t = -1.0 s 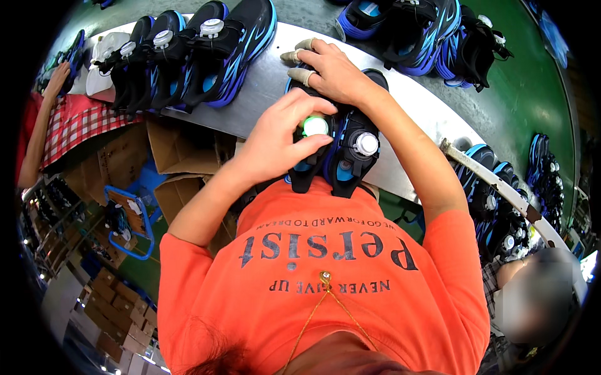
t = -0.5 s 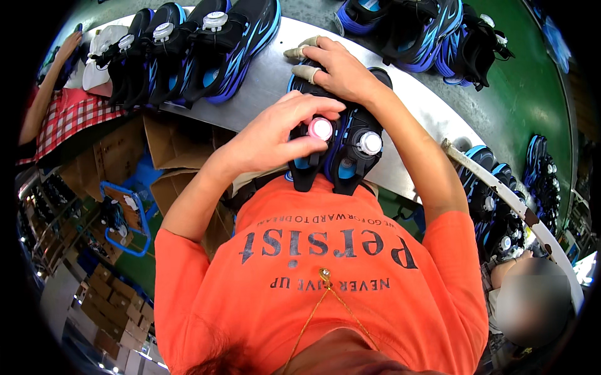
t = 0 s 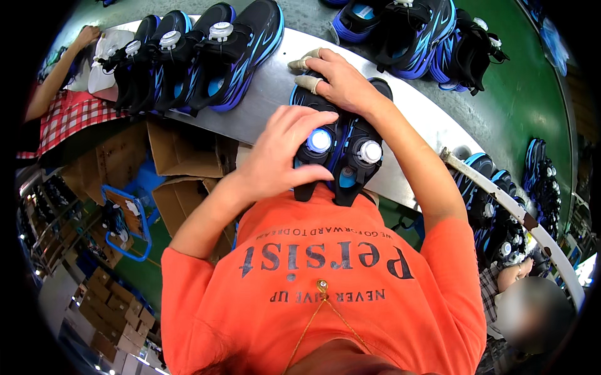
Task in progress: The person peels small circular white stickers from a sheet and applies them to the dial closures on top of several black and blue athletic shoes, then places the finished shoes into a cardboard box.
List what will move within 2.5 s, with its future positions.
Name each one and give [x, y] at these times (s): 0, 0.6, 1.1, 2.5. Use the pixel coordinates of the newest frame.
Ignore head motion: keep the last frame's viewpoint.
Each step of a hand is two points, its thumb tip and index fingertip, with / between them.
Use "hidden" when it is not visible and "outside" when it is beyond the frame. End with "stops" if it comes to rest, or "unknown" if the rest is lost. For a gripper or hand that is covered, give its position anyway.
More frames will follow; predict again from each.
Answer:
black and blue athletic shoe with white dial: [314, 136] [311, 130] [314, 127] [329, 101]
left hand: [324, 159]/[335, 114] [285, 166]/[297, 172] [303, 151]/[320, 153] [329, 151]/[347, 109]
right hand: [305, 83]/[299, 66] [335, 128]/[316, 112] [318, 157]/[307, 136] [377, 14]/outside

